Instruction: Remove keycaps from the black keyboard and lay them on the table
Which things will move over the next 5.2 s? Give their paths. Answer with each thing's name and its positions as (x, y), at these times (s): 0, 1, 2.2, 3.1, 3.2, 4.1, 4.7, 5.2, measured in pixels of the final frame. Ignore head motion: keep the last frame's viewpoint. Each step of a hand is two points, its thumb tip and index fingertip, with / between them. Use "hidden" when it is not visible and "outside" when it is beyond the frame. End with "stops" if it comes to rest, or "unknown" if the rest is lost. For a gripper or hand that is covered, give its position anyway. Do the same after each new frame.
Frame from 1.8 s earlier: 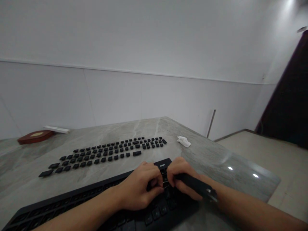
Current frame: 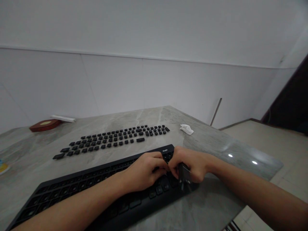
black keycap puller: (183, 173) (172, 165) (167, 153) (181, 193) (181, 199) (170, 149) (170, 147) (180, 138)
left hand: (166, 171)/(170, 176) (167, 169)/(169, 172) (171, 181)/(173, 180) (173, 181)/(174, 185) (173, 181)/(175, 186) (170, 180)/(174, 180) (170, 179)/(175, 177) (163, 168)/(175, 163)
right hand: (184, 178)/(183, 178) (185, 179)/(181, 189) (168, 166)/(178, 170) (175, 180)/(180, 183) (176, 182)/(179, 185) (166, 162)/(175, 166) (166, 157)/(173, 163) (169, 145)/(181, 153)

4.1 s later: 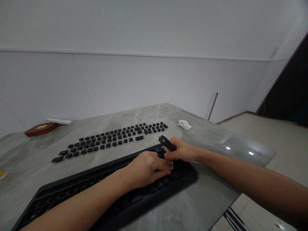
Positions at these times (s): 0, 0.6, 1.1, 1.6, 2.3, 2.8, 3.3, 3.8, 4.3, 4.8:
black keycap puller: (168, 145) (168, 142) (177, 133) (193, 129) (169, 158) (166, 127) (156, 129) (157, 128) (157, 126) (157, 125)
left hand: (170, 174)/(174, 174) (170, 173)/(174, 172) (163, 163)/(174, 158) (171, 171)/(171, 169) (160, 148)/(158, 149) (155, 144)/(154, 138) (151, 145)/(151, 136) stops
right hand: (165, 158)/(174, 161) (165, 153)/(173, 157) (168, 141)/(179, 147) (175, 128)/(178, 137) (162, 149)/(157, 147) (162, 135)/(162, 135) (156, 137)/(157, 138) (156, 134)/(156, 135) (156, 132)/(154, 131) (156, 131)/(155, 131)

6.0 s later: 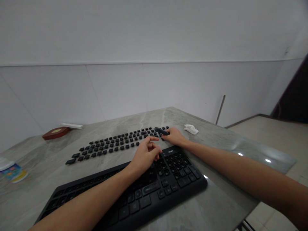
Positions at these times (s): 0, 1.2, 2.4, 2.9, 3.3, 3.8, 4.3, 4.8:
black keycap puller: (163, 132) (191, 146) (197, 146) (197, 152) (192, 152) (188, 149) (178, 141) (183, 141)
left hand: (161, 150)/(159, 141) (177, 175)/(178, 178) (179, 178)/(179, 181) (178, 179)/(180, 183) (178, 178)/(179, 181) (177, 178)/(178, 181) (179, 182)/(186, 174) (181, 182)/(191, 176)
right hand: (163, 138)/(163, 139) (185, 168)/(183, 170) (207, 175)/(201, 164) (194, 182)/(199, 167) (187, 174)/(195, 164) (182, 167)/(190, 160) (175, 159)/(180, 160) (173, 154)/(182, 158)

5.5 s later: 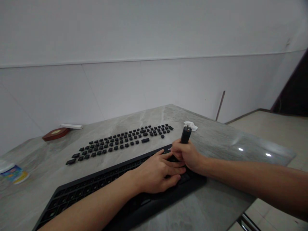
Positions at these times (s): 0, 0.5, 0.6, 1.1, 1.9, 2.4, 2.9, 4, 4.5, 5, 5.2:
black keycap puller: (185, 137) (186, 137) (186, 137) (187, 137) (189, 134) (193, 132) (198, 128) (173, 146) (172, 145) (170, 135) (170, 135)
small black keycap: hidden hidden hidden hidden hidden hidden hidden (162, 145) (164, 137) hidden hidden
left hand: (180, 179)/(189, 174) (181, 177)/(187, 174) (182, 177)/(186, 175) (182, 174)/(184, 176) (181, 166)/(183, 169) (173, 161)/(177, 162) (169, 154)/(173, 147) (157, 148)/(164, 140) stops
right hand: (173, 150)/(181, 155) (174, 149)/(181, 154) (173, 149)/(181, 154) (174, 149)/(182, 154) (173, 143)/(184, 149) (173, 140)/(185, 146) (179, 133)/(190, 139) (167, 149)/(163, 145) (170, 142)/(165, 137) (172, 139)/(168, 137) (172, 139)/(167, 137)

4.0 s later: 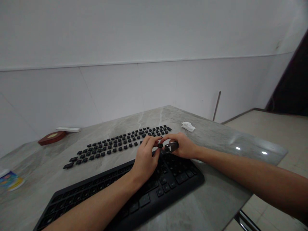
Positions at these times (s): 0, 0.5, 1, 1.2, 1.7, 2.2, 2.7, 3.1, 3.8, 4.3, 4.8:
black keycap puller: (171, 147) (171, 145) (169, 136) (169, 136) (169, 136) (168, 136) (169, 135) (191, 121) (190, 141) (191, 148) (189, 150)
small black keycap: (160, 146) (163, 138) hidden hidden hidden hidden hidden (166, 137) stops
left hand: (156, 149)/(162, 140) (157, 149)/(162, 140) (156, 150)/(162, 139) (157, 150)/(162, 140) (157, 151)/(162, 141) (156, 150)/(162, 141) (156, 151)/(162, 142) (169, 166)/(174, 165) (175, 174)/(185, 171) (177, 177)/(184, 172) (177, 177)/(186, 174)
right hand: (165, 150)/(162, 146) (168, 142)/(163, 138) (171, 140)/(167, 138) (170, 139)/(166, 137) (171, 139)/(166, 138) (170, 138)/(166, 138) (169, 137)/(167, 137) (178, 121)/(174, 135) (173, 152)/(185, 154) (173, 157)/(184, 159) (185, 162)/(190, 158)

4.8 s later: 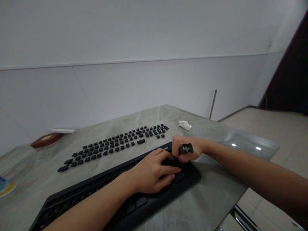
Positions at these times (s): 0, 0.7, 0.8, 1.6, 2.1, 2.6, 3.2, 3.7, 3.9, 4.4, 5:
black keycap puller: (185, 149) (196, 172) (196, 172) (191, 167) (195, 165) (193, 186) (191, 174) (188, 163) (187, 163) (183, 137) (182, 136)
right hand: (181, 160)/(186, 157) (187, 165)/(192, 158) (189, 164)/(192, 159) (184, 161)/(192, 155) (183, 163)/(192, 155) (190, 170)/(191, 171) (189, 164)/(190, 166) (187, 159)/(191, 157) (186, 160)/(190, 157) (174, 155)/(181, 157) (169, 145)/(179, 151)

